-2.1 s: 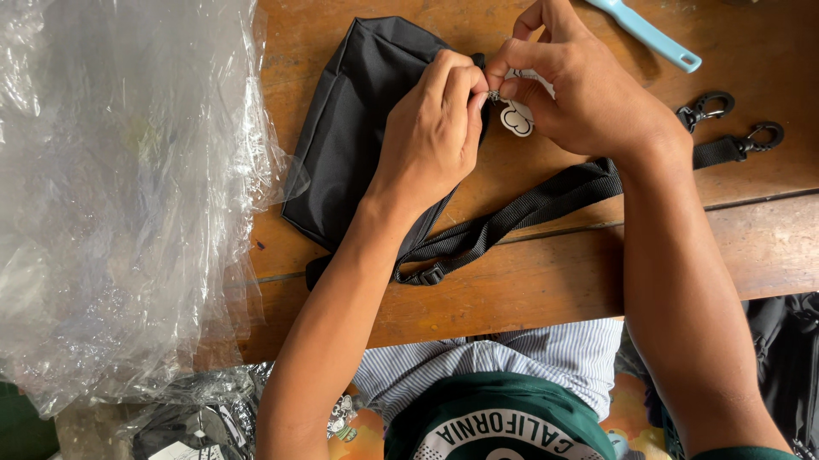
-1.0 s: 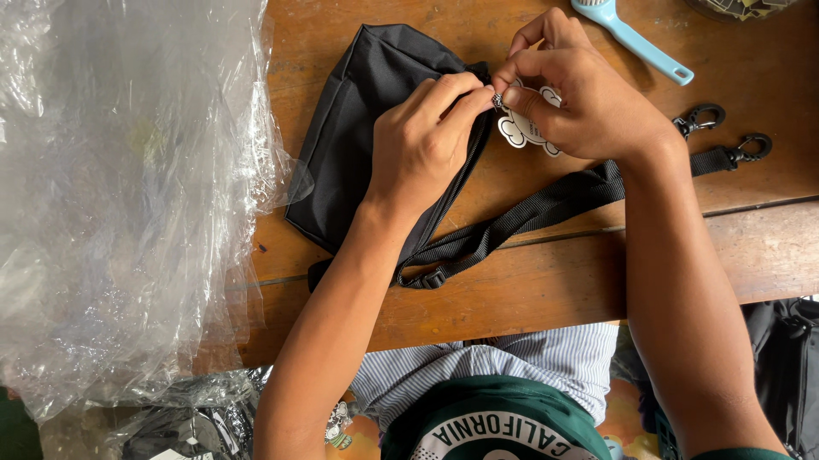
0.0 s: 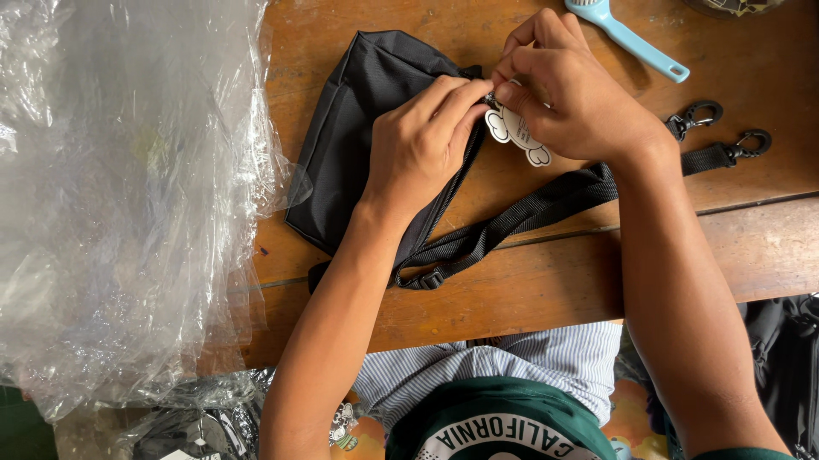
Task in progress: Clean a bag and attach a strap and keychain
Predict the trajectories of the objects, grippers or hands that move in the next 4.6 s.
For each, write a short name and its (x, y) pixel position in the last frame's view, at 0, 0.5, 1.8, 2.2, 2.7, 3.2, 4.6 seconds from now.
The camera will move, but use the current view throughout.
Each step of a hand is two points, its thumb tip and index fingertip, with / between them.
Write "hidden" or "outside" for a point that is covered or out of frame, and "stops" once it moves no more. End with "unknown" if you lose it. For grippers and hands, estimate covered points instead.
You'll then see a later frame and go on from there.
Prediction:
black pouch with printed patch: (372, 142) (374, 142) (373, 146) (366, 153) (363, 155) (367, 128) (448, 133)
crossbones keychain tag: (520, 128) (511, 132) (519, 136) (523, 132) (535, 94) (546, 48) hidden
left hand: (484, 101)/(488, 84) (476, 97)/(483, 95) (458, 104)/(455, 103) (459, 104)/(452, 106) (439, 130)/(434, 112) (467, 169)/(432, 102) (433, 39)/(452, 38)
right hand: (501, 90)/(497, 91) (486, 116)/(486, 100) (502, 111)/(501, 103) (502, 113)/(501, 101) (512, 71)/(519, 33) (536, 23)/outside outside

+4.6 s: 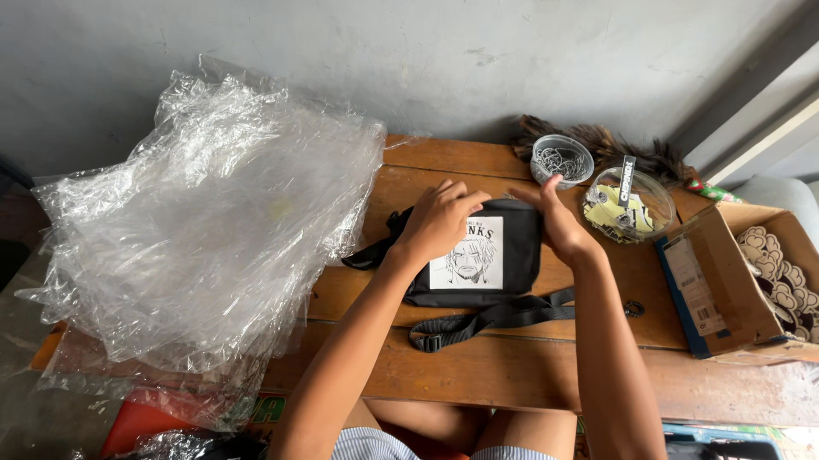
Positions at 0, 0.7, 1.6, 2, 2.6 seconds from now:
black pouch with printed patch: (467, 253) (456, 243) (441, 243) (453, 213) (466, 218)
crossbones keychain tag: hidden (547, 201) (484, 205) (487, 188) (491, 182)
left hand: (470, 206)/(478, 209) (469, 199)/(476, 192) (460, 202)/(465, 178) (355, 256)/(339, 235) (252, 290)/(233, 264)
right hand: (556, 172)/(511, 188) (550, 206)/(546, 193) (474, 234)/(478, 214) (470, 214)/(480, 192) (282, 260)/(261, 248)

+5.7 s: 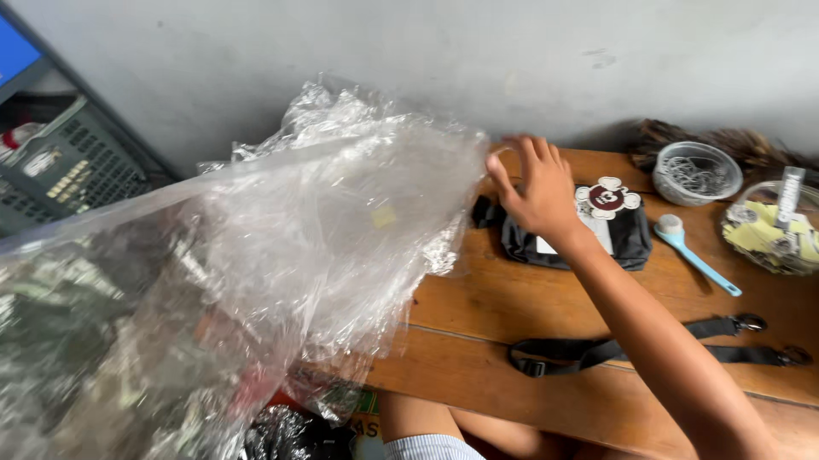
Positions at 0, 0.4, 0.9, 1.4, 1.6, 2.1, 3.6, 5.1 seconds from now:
black pouch with printed patch: (576, 230) (571, 220) (571, 197) stops
black strap with clips: (614, 349) (614, 349) (614, 349) (753, 409) (792, 422) outside (803, 371) (803, 371)
clear plastic bag: hidden hidden (453, 319) (534, 329) (555, 321) (626, 331) (605, 334) (593, 329)
right hand: (488, 164)/(504, 142) (550, 260)/(556, 233) (571, 283)/(576, 243) (719, 374)/(713, 326) (752, 381)/(742, 329) (766, 359)/(776, 351) (630, 363)/(643, 309) (653, 373)/(679, 312)

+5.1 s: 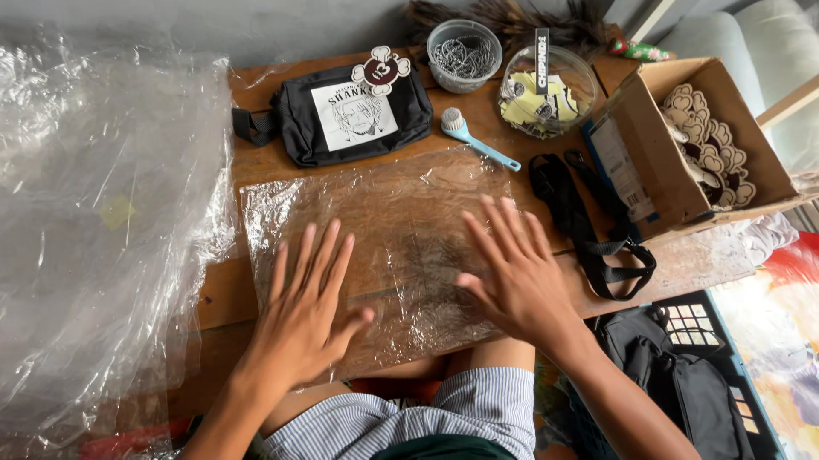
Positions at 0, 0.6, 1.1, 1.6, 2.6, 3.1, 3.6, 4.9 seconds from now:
clear plastic bag: (390, 262) (391, 273) (388, 272) (388, 259) (412, 250) stops
brown feather duster: (525, 26) (525, 26) (525, 26) (525, 26) (525, 26) (530, 34) outside (377, 278)
left hand: (374, 314)/(349, 233) (372, 242)/(345, 191) (372, 242)/(346, 192) (370, 239)/(344, 184) (405, 217)/(357, 178) (402, 29)/outside outside (329, 286)/(310, 296)
right hand: (456, 280)/(466, 212) (419, 215)/(421, 173) (443, 205)/(445, 163) (449, 202)/(463, 155) (534, 2)/outside (514, 35)/(495, 23) outside (503, 405)/(459, 334)

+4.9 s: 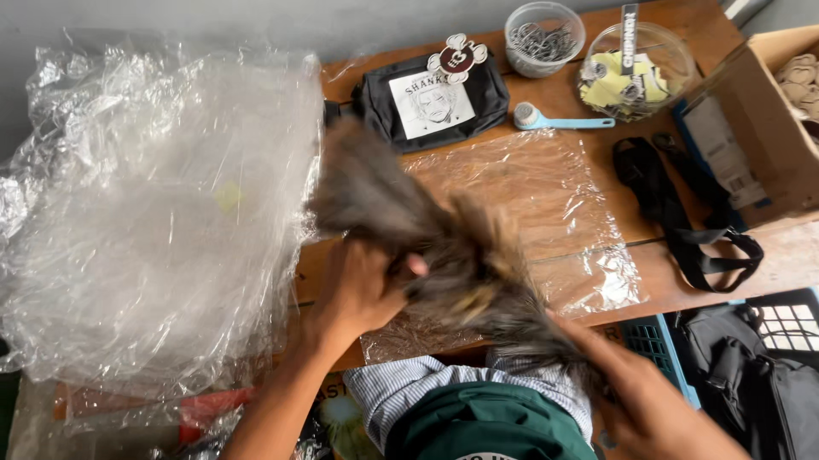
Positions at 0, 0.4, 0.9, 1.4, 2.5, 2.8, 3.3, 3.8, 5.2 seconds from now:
brown feather duster: (461, 262) (437, 305) (568, 273) (427, 269) (568, 281) (428, 290) (545, 256) (538, 284) (577, 248)
left hand: (430, 266)/(403, 277) (424, 327)/(420, 295) (433, 305)/(406, 243) (410, 321)/(390, 273) (427, 330)/(396, 248) (420, 337)/(389, 273) (408, 347)/(365, 245) (402, 335)/(364, 254) (404, 338)/(363, 252)
right hand: (597, 392)/(551, 319) (542, 421)/(502, 353) (634, 410)/(620, 343) (515, 375)/(500, 320) (649, 423)/(628, 354) (535, 410)/(507, 349) (603, 394)/(595, 339) (621, 414)/(597, 355) (649, 379)/(629, 311)

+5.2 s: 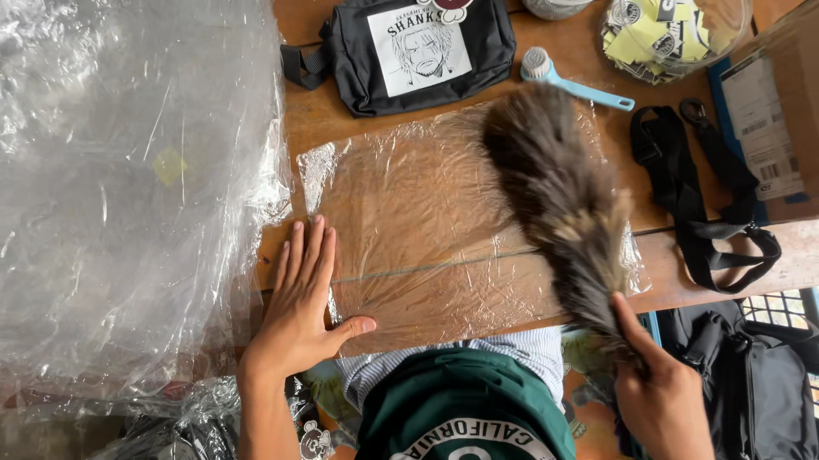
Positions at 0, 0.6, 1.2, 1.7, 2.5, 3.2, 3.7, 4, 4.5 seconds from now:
clear plastic bag: (467, 224) (467, 224) (535, 188) (513, 200) (483, 221) stops
brown feather duster: (573, 224) (774, 225) outside outside (669, 206) (612, 242) (523, 243) (666, 269) (532, 276)
left hand: (377, 324)/(331, 231) (404, 358)/(410, 328) (274, 141)/(317, 166) (338, 113)/(340, 144) (440, 230)/(424, 171) (433, 279)/(431, 200) (428, 283)/(428, 202) (429, 284)/(425, 204) (429, 283)/(425, 211)
right hand: (631, 369)/(620, 297) (672, 331)/(681, 349) (797, 344)/(756, 342) (722, 330)/(680, 323) (658, 382)/(675, 347) (664, 407)/(649, 323) (598, 390)/(584, 317) (707, 453)/(714, 364) (614, 455)/(596, 369)

